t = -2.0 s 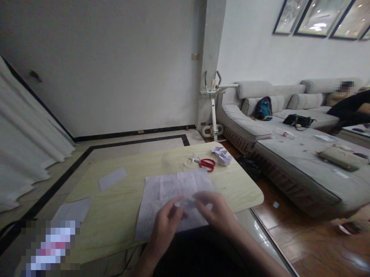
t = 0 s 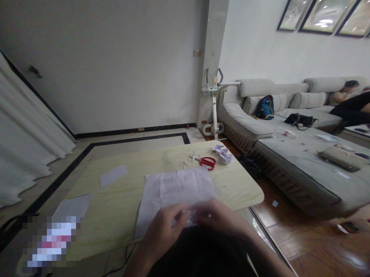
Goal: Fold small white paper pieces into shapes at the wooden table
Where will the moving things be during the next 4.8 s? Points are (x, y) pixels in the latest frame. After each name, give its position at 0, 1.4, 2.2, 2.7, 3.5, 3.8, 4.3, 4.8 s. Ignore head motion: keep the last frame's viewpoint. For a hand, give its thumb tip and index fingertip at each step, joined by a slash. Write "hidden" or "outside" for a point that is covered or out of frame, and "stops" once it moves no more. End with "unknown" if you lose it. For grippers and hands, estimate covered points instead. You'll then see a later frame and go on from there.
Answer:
small folded white paper piece: (188, 215) (190, 215) (190, 214) (189, 213) (189, 212) (188, 210) stops
left hand: (188, 212)/(194, 210) (187, 208)/(192, 211) (185, 208)/(189, 207) (184, 208)/(189, 204) (184, 208)/(188, 205) (183, 208)/(188, 202) (178, 207)/(179, 212) (182, 206)/(184, 210)
right hand: (197, 219)/(189, 219) (200, 224)/(190, 223) (199, 226)/(183, 207) (200, 225)/(183, 208) (199, 220)/(183, 208) (201, 217)/(185, 202) (196, 212)/(186, 200) (195, 210)/(188, 202)

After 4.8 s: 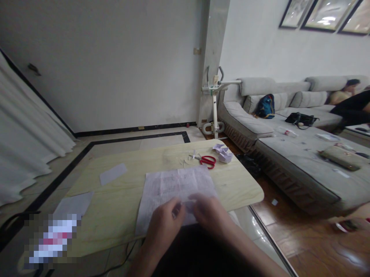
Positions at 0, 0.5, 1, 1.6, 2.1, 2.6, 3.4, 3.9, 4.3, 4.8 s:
small folded white paper piece: (187, 205) (189, 207) (189, 207) (190, 208) (190, 208) (187, 206) (190, 213) (187, 224) (197, 239) (197, 244)
left hand: (182, 204)/(184, 209) (183, 206)/(186, 213) (183, 206)/(187, 207) (185, 204)/(185, 211) (184, 206)/(187, 207) (178, 204)/(181, 207) (182, 209)/(180, 224) (180, 208)/(177, 222) (185, 226)/(186, 244) (184, 234)/(188, 252)
right hand: (195, 209)/(187, 200) (198, 211)/(188, 202) (197, 211)/(188, 206) (198, 214)/(186, 208) (198, 211)/(188, 204) (198, 216)/(185, 205) (199, 220)/(186, 207) (192, 249)/(181, 223) (198, 270)/(192, 238) outside/(192, 243)

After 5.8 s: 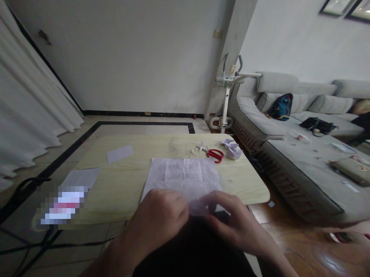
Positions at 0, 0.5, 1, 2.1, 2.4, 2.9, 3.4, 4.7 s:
small folded white paper piece: (198, 208) (198, 208) (196, 207) (194, 189) (193, 191) stops
left hand: (182, 206)/(179, 217) (186, 206)/(182, 215) (185, 205)/(182, 213) (182, 189)/(182, 200) (187, 193)/(191, 188) (187, 190)/(193, 190) (187, 192)/(192, 193) (191, 194)/(196, 194)
right hand: (207, 216)/(201, 209) (209, 214)/(197, 212) (209, 213)/(200, 216) (197, 195)/(196, 186) (196, 194)/(191, 191) (193, 193)/(191, 191) (194, 193)/(194, 193) (195, 198)/(197, 194)

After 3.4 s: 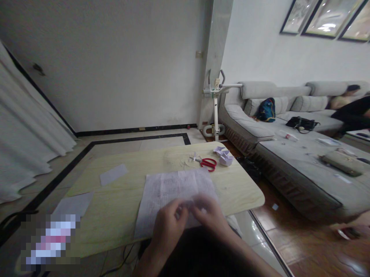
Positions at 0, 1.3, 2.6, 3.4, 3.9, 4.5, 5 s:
small folded white paper piece: (189, 205) (190, 205) (192, 210) (192, 210) (192, 210) (190, 208) (196, 216)
left hand: (184, 206)/(189, 206) (188, 208)/(193, 207) (193, 207)/(193, 207) (193, 207)/(193, 207) (189, 204)/(192, 209) (186, 204)/(187, 211) (190, 205)/(192, 215)
right hand: (191, 206)/(191, 206) (191, 211)/(193, 207) (195, 202)/(191, 212) (195, 203)/(190, 212) (195, 201)/(192, 214) (194, 202)/(192, 203) (198, 220)/(190, 212)

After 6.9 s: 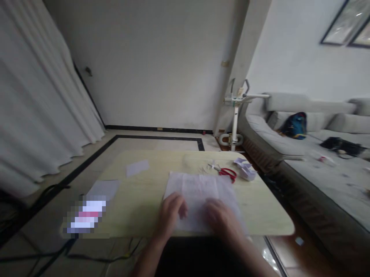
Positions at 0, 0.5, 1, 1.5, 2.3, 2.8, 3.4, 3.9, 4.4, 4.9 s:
small folded white paper piece: (203, 212) (203, 209) (227, 184) (247, 170) (245, 171) (246, 178) (241, 174) (242, 171) (245, 171) (245, 171)
left hand: (182, 197)/(184, 210) (190, 200)/(192, 212) (190, 203)/(189, 215) (188, 205)/(187, 219) (189, 206)/(187, 219) (189, 205)/(188, 219) (189, 205)/(188, 218) (159, 173)/(160, 175) unknown
right hand: (207, 214)/(203, 216) (208, 210)/(204, 210) (226, 186)/(224, 187) (250, 169)/(249, 170) (248, 173)/(247, 175) (245, 183)/(243, 179) (245, 178)/(243, 174) (244, 175)/(244, 170) (233, 187)/(230, 179) (216, 199)/(212, 193)

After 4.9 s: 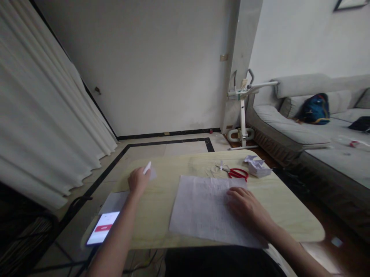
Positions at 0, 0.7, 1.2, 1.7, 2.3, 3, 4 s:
small flat white paper sheet: (150, 171) (218, 220) (219, 220) (217, 217) (215, 219) (217, 223) (222, 234)
left hand: (151, 169)/(150, 170) (204, 205)/(213, 208) (208, 215)/(207, 219) (204, 206)/(204, 210) (207, 208)/(209, 210) (211, 209)/(207, 218) (214, 217)/(209, 229)
right hand: (231, 202)/(226, 196) (216, 202)/(219, 205) (224, 203)/(227, 211) (224, 213)/(220, 205) (217, 223)/(212, 203) (217, 206)/(218, 213) (220, 214)/(224, 224)

